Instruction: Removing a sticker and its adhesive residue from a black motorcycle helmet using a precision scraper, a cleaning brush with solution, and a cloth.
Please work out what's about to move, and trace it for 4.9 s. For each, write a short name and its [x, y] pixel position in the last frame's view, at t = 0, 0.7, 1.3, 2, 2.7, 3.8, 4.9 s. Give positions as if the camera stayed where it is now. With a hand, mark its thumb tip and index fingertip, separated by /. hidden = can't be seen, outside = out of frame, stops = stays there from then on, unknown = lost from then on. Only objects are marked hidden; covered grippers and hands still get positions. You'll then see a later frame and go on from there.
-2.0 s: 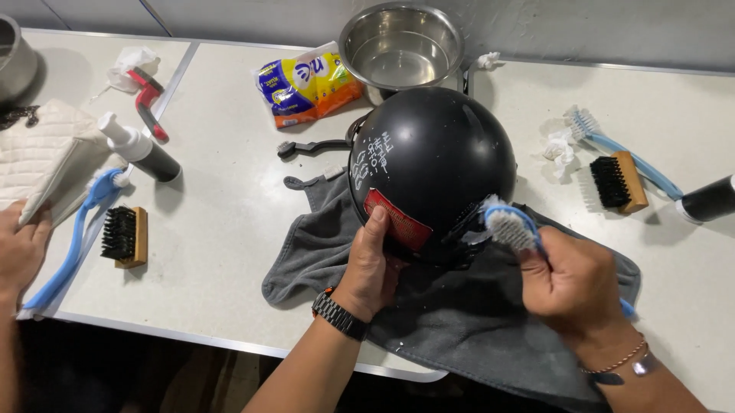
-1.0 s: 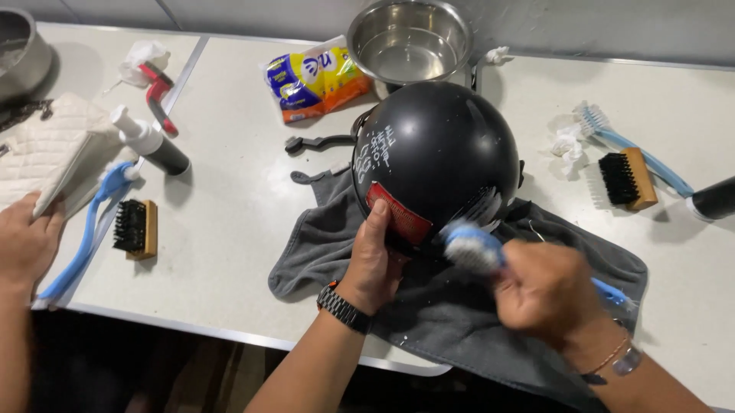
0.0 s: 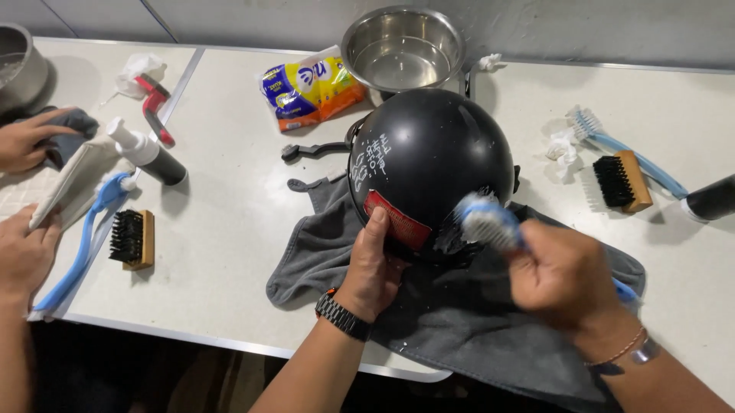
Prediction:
blue long-handled cleaning brush: [531, 247] [528, 261] [529, 257] [530, 232] [540, 207] [512, 233] [538, 220]
left hand: [382, 208]/[411, 200] [381, 207]/[414, 200] [381, 204]/[413, 197] [384, 209]/[409, 215] [376, 209]/[407, 203] [383, 209]/[406, 217] [384, 206]/[407, 210]
right hand: [517, 244]/[532, 267] [509, 260]/[531, 284] [501, 259]/[517, 277] [497, 223]/[523, 257] [510, 208]/[541, 236] [491, 225]/[507, 258] [520, 213]/[534, 246]

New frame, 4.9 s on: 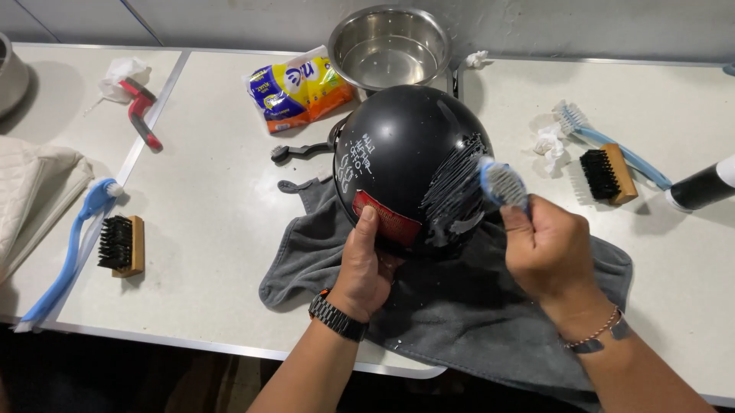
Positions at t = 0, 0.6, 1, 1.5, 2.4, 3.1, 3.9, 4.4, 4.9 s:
blue long-handled cleaning brush: [526, 212] [502, 268] [498, 262] [550, 178] [438, 43] [463, 28] [515, 206] [498, 211] [514, 188]
left hand: [373, 203]/[397, 206] [370, 204]/[397, 207] [369, 205]/[395, 205] [373, 225]/[402, 216] [371, 219]/[399, 204] [370, 221]/[399, 211] [370, 222]/[402, 222] [370, 222]/[397, 206] [370, 219]/[390, 220]
right hand: [508, 205]/[522, 237] [476, 262]/[502, 282] [481, 261]/[498, 279] [534, 186]/[528, 185] [435, 51]/[434, 55] [456, 28]/[448, 8] [507, 213]/[494, 217] [488, 219]/[483, 224] [504, 192]/[497, 196]

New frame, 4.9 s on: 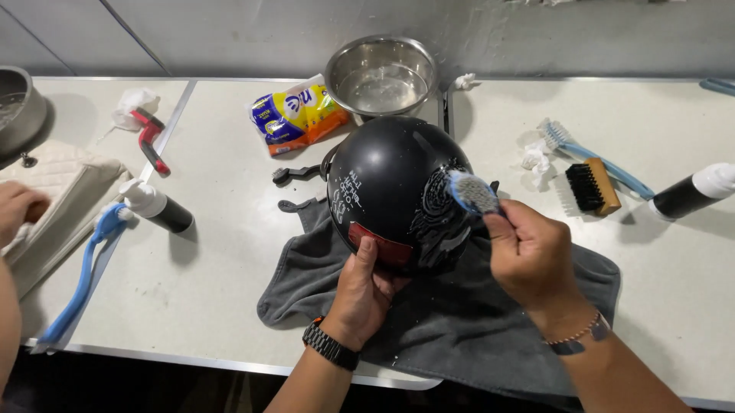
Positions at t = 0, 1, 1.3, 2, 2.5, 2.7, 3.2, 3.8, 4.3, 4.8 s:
blue long-handled cleaning brush: [501, 210] [492, 248] [491, 247] [504, 259] [509, 226] [517, 233] [500, 235] [498, 216] [517, 226] [487, 206]
left hand: [368, 240]/[387, 240] [367, 228]/[387, 239] [371, 227]/[393, 235] [368, 229]/[387, 245] [365, 235]/[386, 249] [363, 241]/[391, 230] stops
right hand: [491, 214]/[486, 217] [472, 243]/[462, 241] [474, 243]/[468, 243] [479, 262]/[476, 253] [486, 223]/[484, 230] [500, 232]/[497, 242] [479, 227]/[463, 233] [473, 220]/[462, 222] [503, 225]/[491, 232] [470, 202]/[463, 209]

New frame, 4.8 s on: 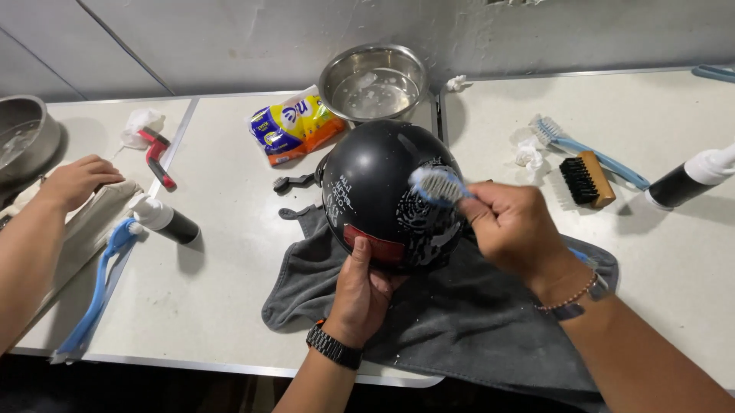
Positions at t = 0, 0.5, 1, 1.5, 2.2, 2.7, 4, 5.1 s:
blue long-handled cleaning brush: [477, 203] [497, 236] [497, 214] [497, 231] [495, 193] [476, 227] [491, 248] [495, 249]
right hand: [460, 200]/[454, 207] [477, 228]/[463, 232] [487, 213]/[478, 220] [480, 224]/[470, 233] [489, 193]/[485, 198] [453, 218]/[445, 229] [461, 251]/[468, 251] [466, 251]/[484, 263]

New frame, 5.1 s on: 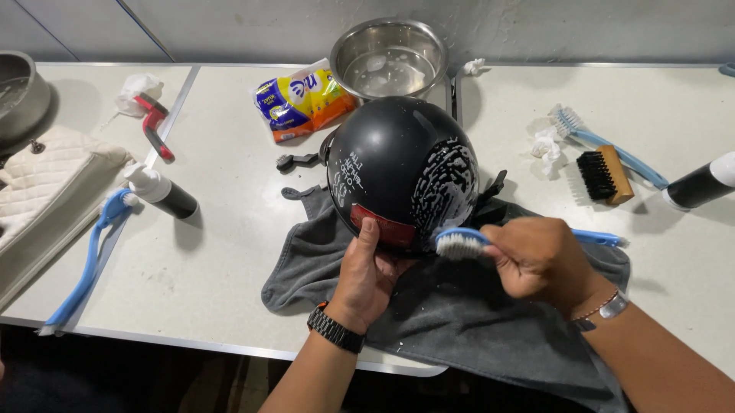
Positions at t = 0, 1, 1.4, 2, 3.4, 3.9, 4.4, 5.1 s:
black motorcycle helmet: [403, 177] [402, 176] [403, 178] [403, 180] [399, 183] [402, 187] [351, 176] [374, 209]
blue long-handled cleaning brush: [511, 241] [507, 215] [506, 217] [525, 159] [477, 115] stops
dark gray cloth: [444, 302] [444, 302] [444, 302] [444, 302] [444, 302] [444, 302] [478, 289] [505, 239]
thin metal precision scraper: hidden hidden hidden [553, 256] [550, 253] [592, 209] [580, 216] [580, 216]
left hand: [367, 217]/[393, 211] [369, 216]/[393, 211] [369, 217]/[395, 209] [368, 221]/[395, 210] [351, 225]/[388, 210] [343, 238]/[363, 206] [284, 262]/[298, 216] [349, 274]/[356, 244]
right hand: [481, 242]/[498, 256] [485, 214]/[487, 219] [480, 221]/[479, 215] [520, 160]/[501, 170] [545, 275]/[553, 262] [600, 225]/[583, 221] [575, 251]/[590, 243] [612, 195]/[586, 153]

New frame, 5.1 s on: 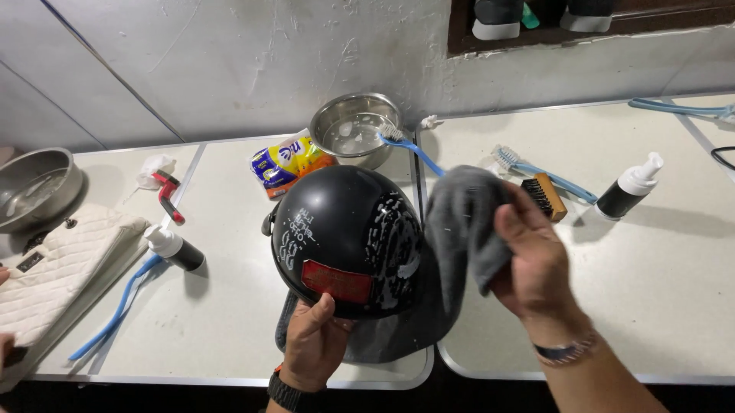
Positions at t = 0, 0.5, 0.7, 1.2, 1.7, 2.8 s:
black motorcycle helmet: [348, 241] [348, 246] [352, 248] [351, 251] [357, 248] [343, 256]
dark gray cloth: [448, 252] [413, 270] [427, 278] [418, 261] [439, 267] [411, 268]
left hand: [331, 295]/[336, 271] [331, 290]/[344, 274] [326, 295]/[345, 282] [325, 298]/[342, 273] [329, 294]/[352, 282] [309, 310]/[323, 287]
right hand: [503, 209]/[487, 181] [393, 329]/[364, 312] [426, 286]/[429, 245] [386, 323]/[358, 304] [439, 331]/[404, 312] [414, 252]/[413, 213]

